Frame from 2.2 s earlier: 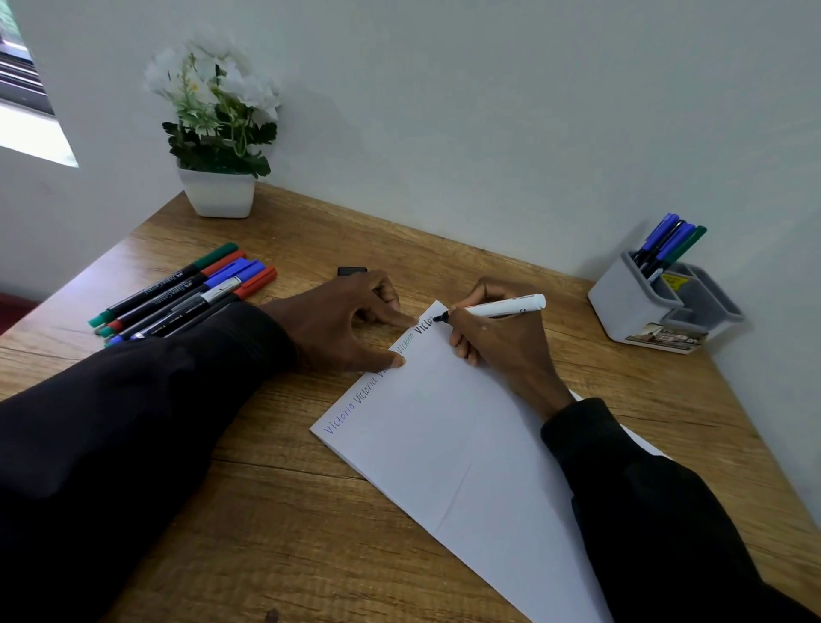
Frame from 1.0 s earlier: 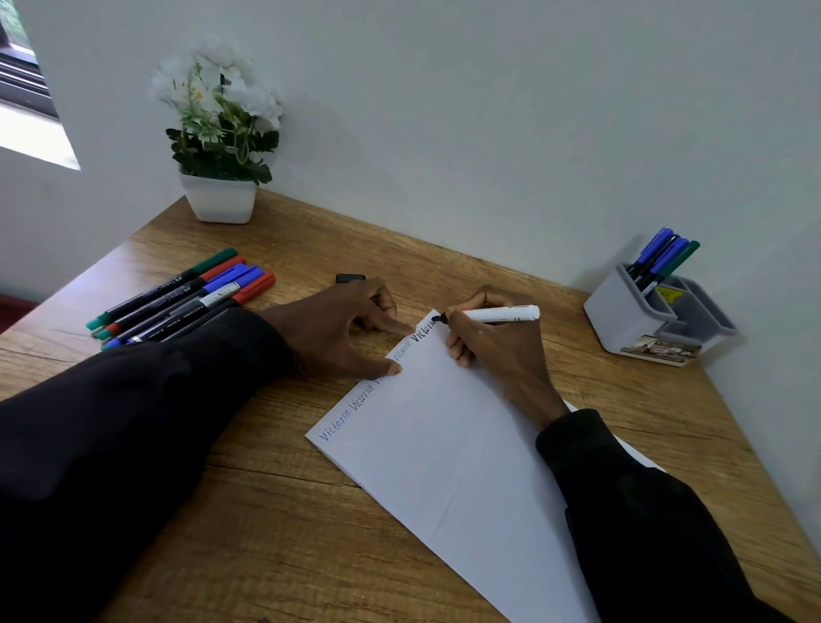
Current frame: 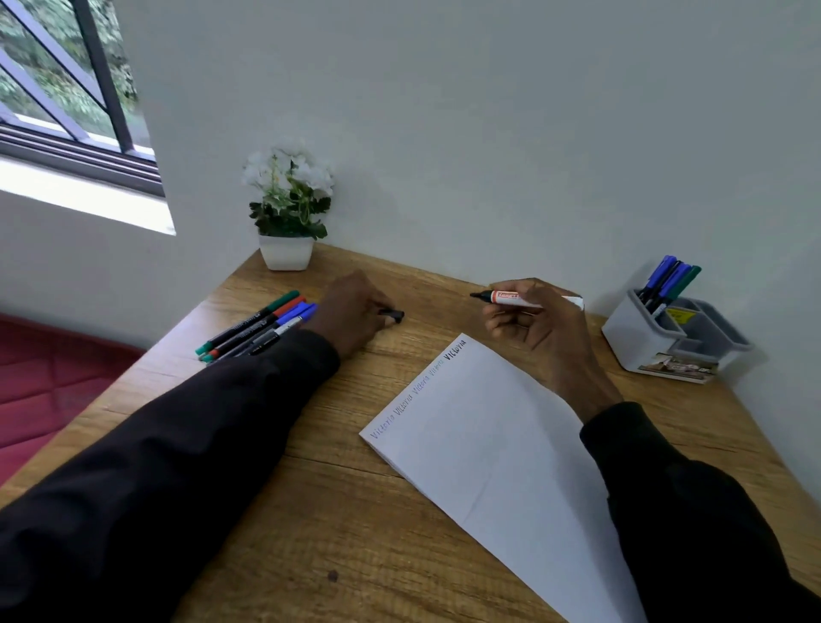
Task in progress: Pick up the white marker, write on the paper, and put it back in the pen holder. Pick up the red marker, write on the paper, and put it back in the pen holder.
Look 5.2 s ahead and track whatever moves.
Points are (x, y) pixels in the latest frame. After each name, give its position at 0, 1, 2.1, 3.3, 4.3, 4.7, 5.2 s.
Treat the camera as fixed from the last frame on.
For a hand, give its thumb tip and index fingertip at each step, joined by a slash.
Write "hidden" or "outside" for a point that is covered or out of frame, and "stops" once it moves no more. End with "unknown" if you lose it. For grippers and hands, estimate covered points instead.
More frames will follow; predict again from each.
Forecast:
white marker: (526, 299) (505, 347) (545, 323) (672, 306) stops
black marker cap: (391, 315) (429, 338) (529, 302) (688, 289) (681, 290) stops
red marker with black barrel: (287, 342) (287, 342) (287, 342) (287, 342) (287, 342) (287, 342) (330, 352)
red marker cap: (316, 321) (316, 321) (316, 321) (316, 321) (316, 321) (316, 321) (358, 317)
left hand: (393, 317)/(396, 305) (420, 346)/(435, 321) (511, 310)/(515, 288) (411, 305)/(414, 288) (265, 299)/(269, 280) (227, 315)/(228, 296) (255, 322)/(260, 304)
right hand: (513, 292)/(495, 295) (499, 353)/(495, 339) (552, 339)/(561, 330) (688, 320)/(704, 276) (437, 313)/(429, 307) (317, 341)/(305, 333) (354, 349)/(331, 340)

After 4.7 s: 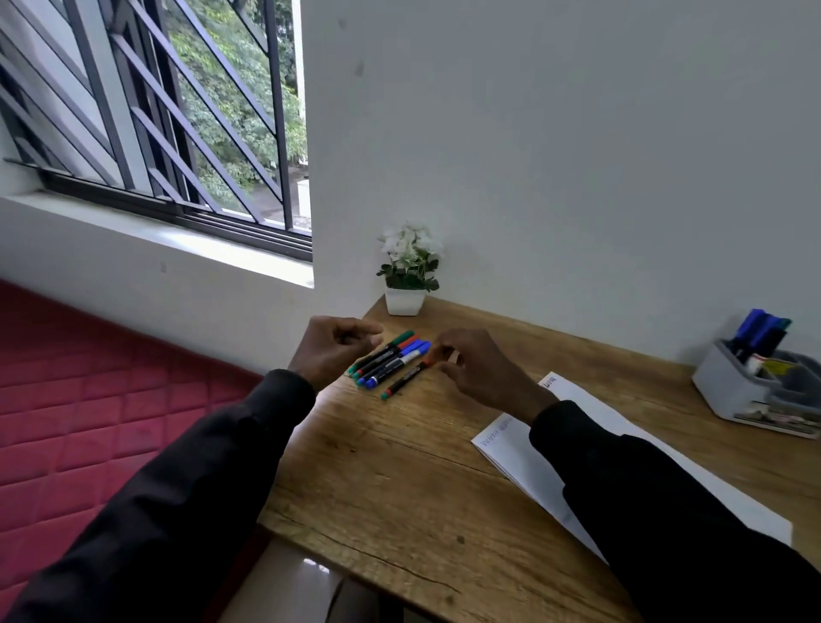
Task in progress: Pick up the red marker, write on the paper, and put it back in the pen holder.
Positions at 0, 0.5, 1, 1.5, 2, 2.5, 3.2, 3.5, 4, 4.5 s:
red marker with black barrel: (409, 376) (440, 381) (561, 335) (601, 364) (599, 383) (563, 418) (553, 440) stops
red marker cap: (431, 360) (468, 354) (514, 348) (540, 365) (488, 380) (489, 395) stops
left hand: (380, 343)/(380, 330) (398, 350)/(400, 337) (502, 362)/(506, 349) (527, 371)/(530, 363) (481, 384)/(482, 376) (498, 389)/(486, 377) (480, 438)/(490, 427) stops
right hand: (435, 369)/(427, 362) (461, 379)/(443, 370) (541, 349)/(539, 340) (561, 348)/(544, 370) (560, 374)/(543, 383) (520, 419)/(519, 427) (508, 437)/(509, 444) (510, 441)/(512, 449) (509, 447)/(515, 455) (511, 439)/(516, 449)

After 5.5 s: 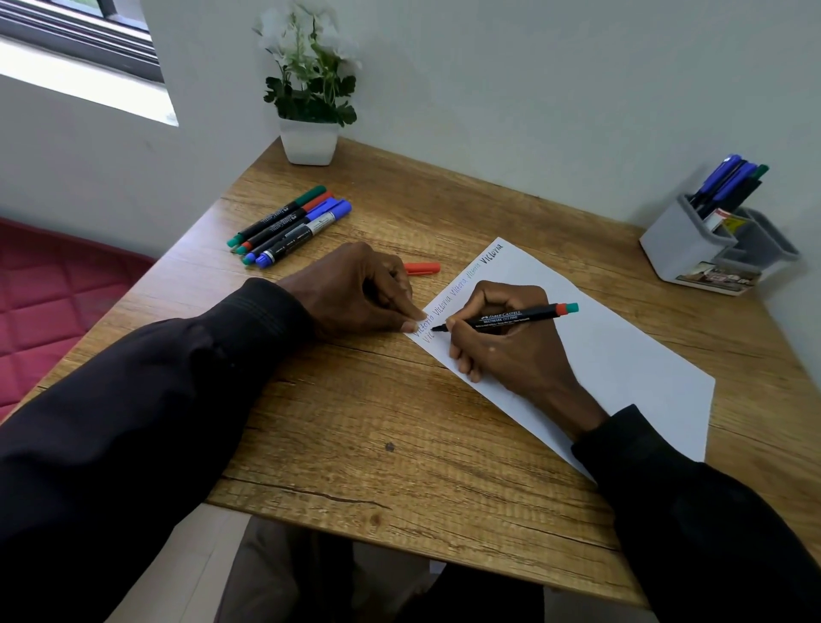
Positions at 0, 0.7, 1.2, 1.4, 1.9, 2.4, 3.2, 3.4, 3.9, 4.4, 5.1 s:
red marker with black barrel: (505, 317) (511, 315) (513, 315) (512, 313) (512, 311) (520, 309) (588, 280) (608, 288) (611, 317) (594, 313) (631, 267)
red marker cap: (422, 267) (422, 267) (422, 267) (422, 267) (422, 267) (422, 267) (422, 267) (423, 270) (452, 272) (494, 284) (597, 220)
left hand: (411, 323)/(427, 310) (412, 323)/(428, 310) (412, 323)/(430, 308) (414, 323)/(433, 308) (413, 323)/(432, 306) (411, 322)/(430, 308) (401, 267)/(405, 239) (409, 273)/(409, 250) (424, 280)/(435, 256) (456, 288)/(469, 264) (571, 218)/(567, 195)
right hand: (451, 319)/(457, 332) (455, 319)/(462, 332) (459, 318)/(467, 331) (459, 312)/(464, 326) (461, 308)/(464, 323) (468, 311)/(472, 323) (554, 258)/(513, 261) (563, 265)/(551, 270) (581, 303)/(573, 290) (559, 299)/(558, 288) (581, 277)/(605, 247)

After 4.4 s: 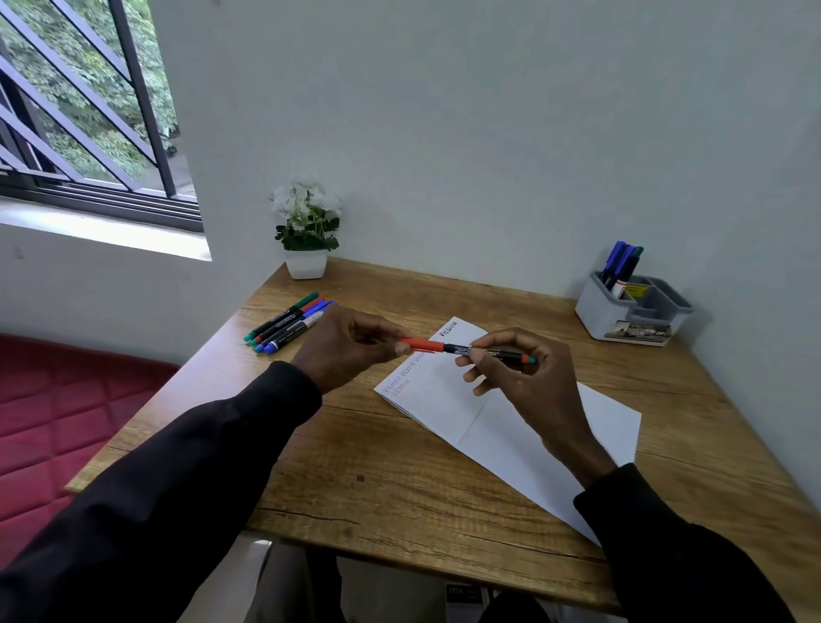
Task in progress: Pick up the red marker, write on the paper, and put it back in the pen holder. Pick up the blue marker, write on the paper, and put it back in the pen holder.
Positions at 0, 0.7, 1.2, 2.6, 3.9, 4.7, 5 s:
red marker with black barrel: (477, 352) (503, 325) (633, 268) hidden (620, 283) stops
red marker cap: (425, 344) (485, 296) (657, 240) hidden (625, 267) stops
thick blue marker: (298, 329) (298, 329) (298, 329) (298, 329) (295, 329) (430, 292) (464, 308)
blue marker cap: (329, 308) (329, 308) (329, 308) (329, 308) hidden (398, 320) (415, 316)
left hand: (402, 351)/(410, 334) (472, 296)/(471, 282) (473, 300)/(476, 288) (435, 305)/(437, 291) (265, 317)/(265, 304) (379, 321)/(384, 305) (414, 330)/(420, 310)
right hand: (475, 351)/(473, 344) (498, 336)/(509, 314) (624, 275)/(674, 219) (634, 277)/(630, 259) (328, 328)/(304, 314) (422, 302)/(420, 291) (446, 298)/(448, 307)

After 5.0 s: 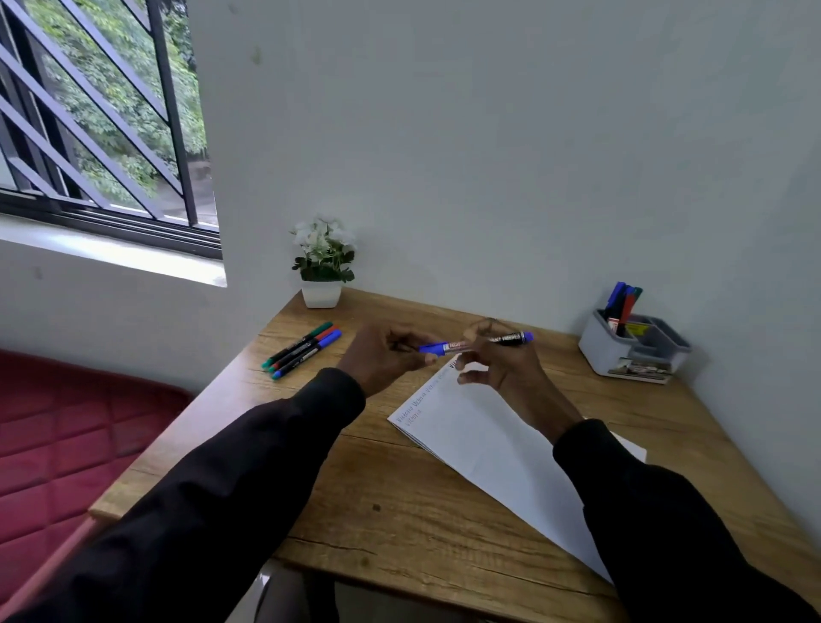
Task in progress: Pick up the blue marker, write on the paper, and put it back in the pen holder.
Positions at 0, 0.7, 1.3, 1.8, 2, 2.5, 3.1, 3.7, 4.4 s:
thick blue marker: (478, 343) (484, 355) (469, 381) (467, 393) stops
blue marker cap: (432, 349) (418, 354) (401, 366) (395, 356) stops
left hand: (429, 363)/(435, 343) (419, 362)/(423, 357) (408, 370)/(401, 356) (402, 388)/(409, 375) (405, 390)/(412, 379) (407, 400)/(419, 387) stops
right hand: (463, 334)/(462, 341) (463, 343)/(438, 358) (440, 388)/(436, 386) (438, 395)/(438, 396) (438, 395)/(436, 396) (436, 395)/(441, 401) stops

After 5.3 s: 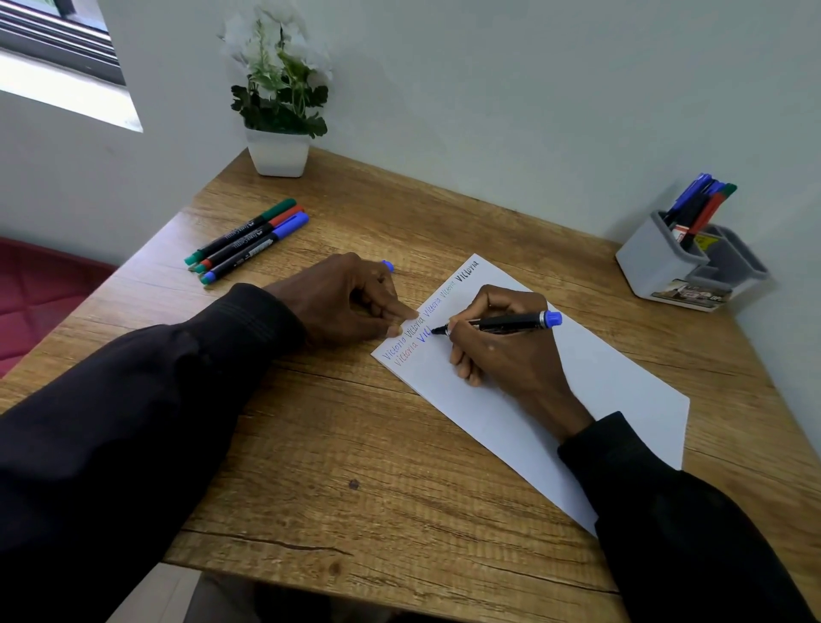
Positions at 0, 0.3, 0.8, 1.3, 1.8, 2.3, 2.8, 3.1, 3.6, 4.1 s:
thick blue marker: (498, 324) (494, 323) (496, 321) (500, 321) (499, 316) (500, 314) (503, 315) (516, 309) (520, 272) (541, 298)
blue marker cap: (387, 267) (387, 267) (387, 267) (387, 267) (387, 267) (387, 267) (387, 267) (387, 267) (387, 267) (404, 276)
left hand: (396, 328)/(418, 309) (397, 328)/(420, 308) (398, 328)/(420, 308) (400, 328)/(426, 309) (399, 329)/(424, 308) (400, 331)/(428, 307) (403, 329)/(427, 312) (400, 328)/(427, 306) (369, 256)/(367, 242) (391, 278)/(394, 259)
right hand: (456, 320)/(461, 334) (453, 315)/(457, 329) (456, 312)/(457, 325) (461, 314)/(462, 326) (462, 306)/(461, 321) (462, 303)/(462, 314) (466, 309)/(464, 320) (478, 300)/(475, 309) (536, 257)/(492, 259) (542, 302)/(539, 284)

